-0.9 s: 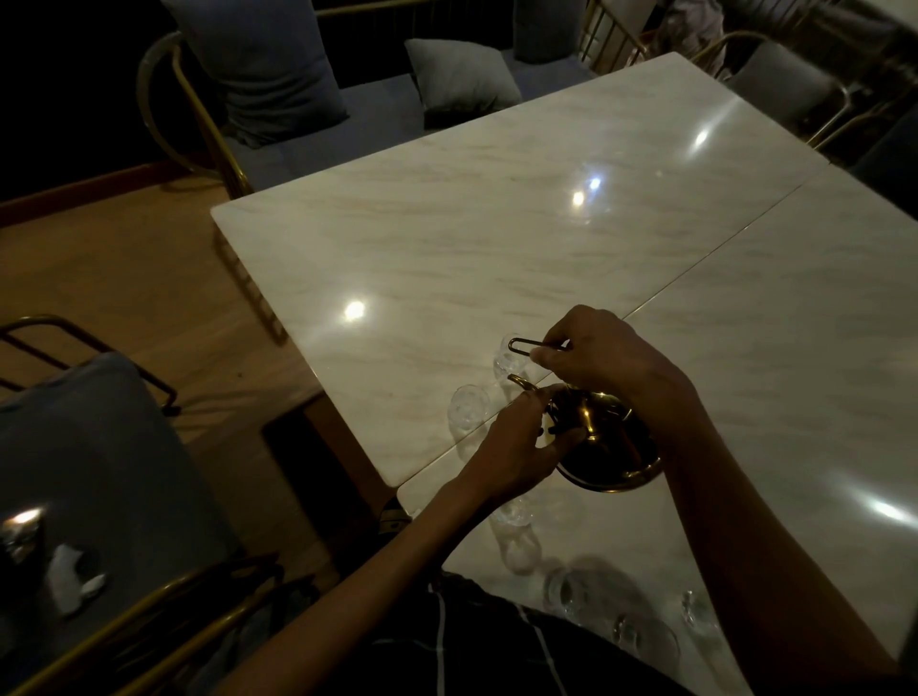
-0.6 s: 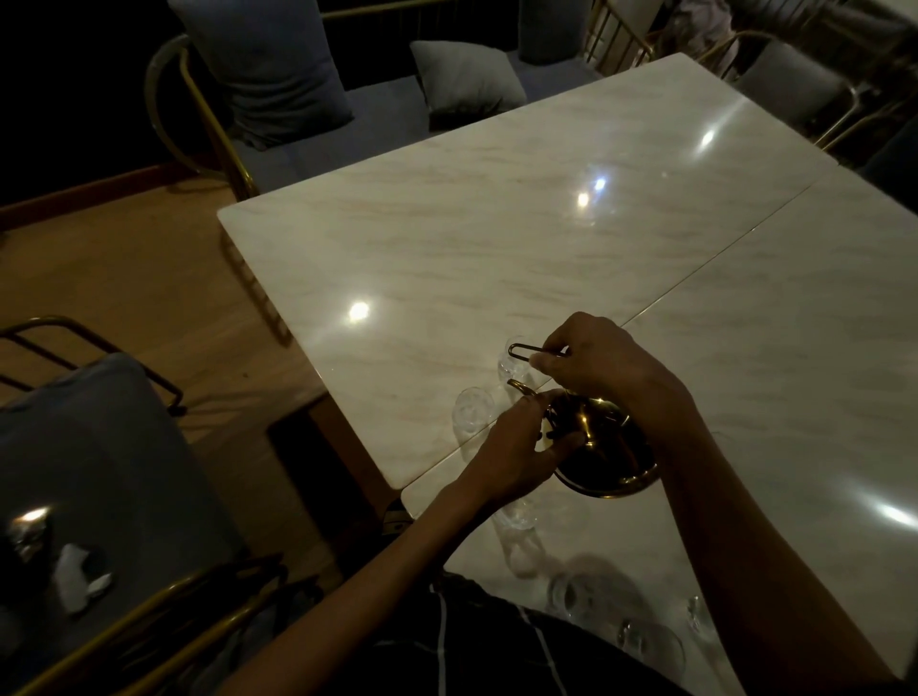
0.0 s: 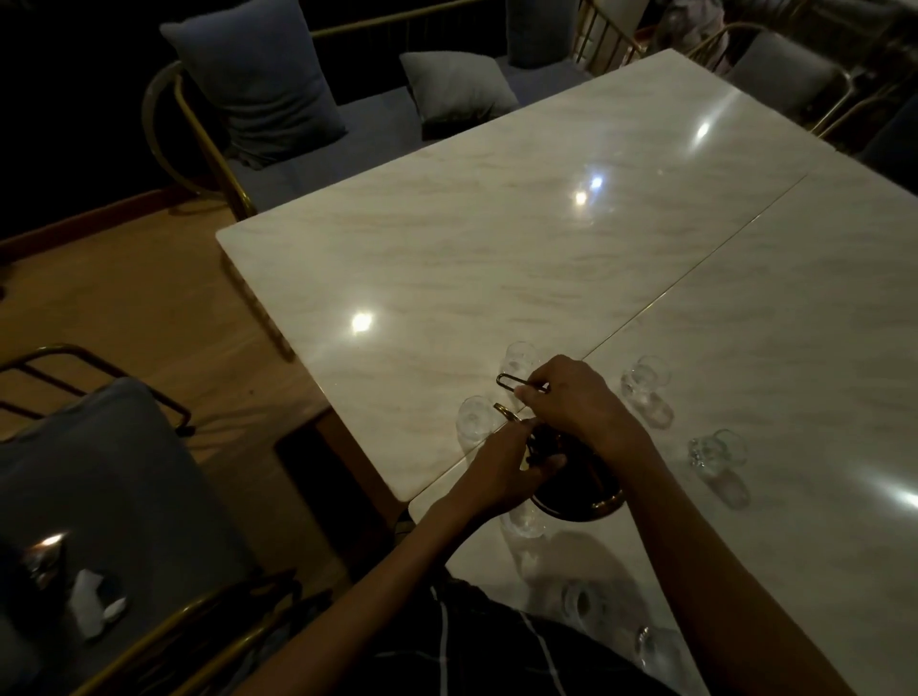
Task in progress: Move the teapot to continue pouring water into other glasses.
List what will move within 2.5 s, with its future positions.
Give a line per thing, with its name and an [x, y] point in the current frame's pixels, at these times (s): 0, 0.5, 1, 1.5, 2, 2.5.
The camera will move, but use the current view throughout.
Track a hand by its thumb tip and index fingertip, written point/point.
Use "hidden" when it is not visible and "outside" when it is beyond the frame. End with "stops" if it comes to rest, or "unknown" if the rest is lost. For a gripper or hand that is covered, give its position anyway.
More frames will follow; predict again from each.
gold metal teapot: [569, 468] [558, 470] [621, 480] [634, 505] [627, 476] [633, 465]
left hand: [560, 452]/[553, 425] [551, 444]/[541, 411] [615, 455]/[612, 430] [648, 491]/[641, 467] [614, 485]/[630, 474] [617, 470]/[630, 450]
right hand: [518, 385]/[525, 389] [535, 384]/[537, 406] [644, 412]/[633, 426] [681, 486]/[671, 483] [659, 467]/[654, 463] [662, 440]/[655, 447]

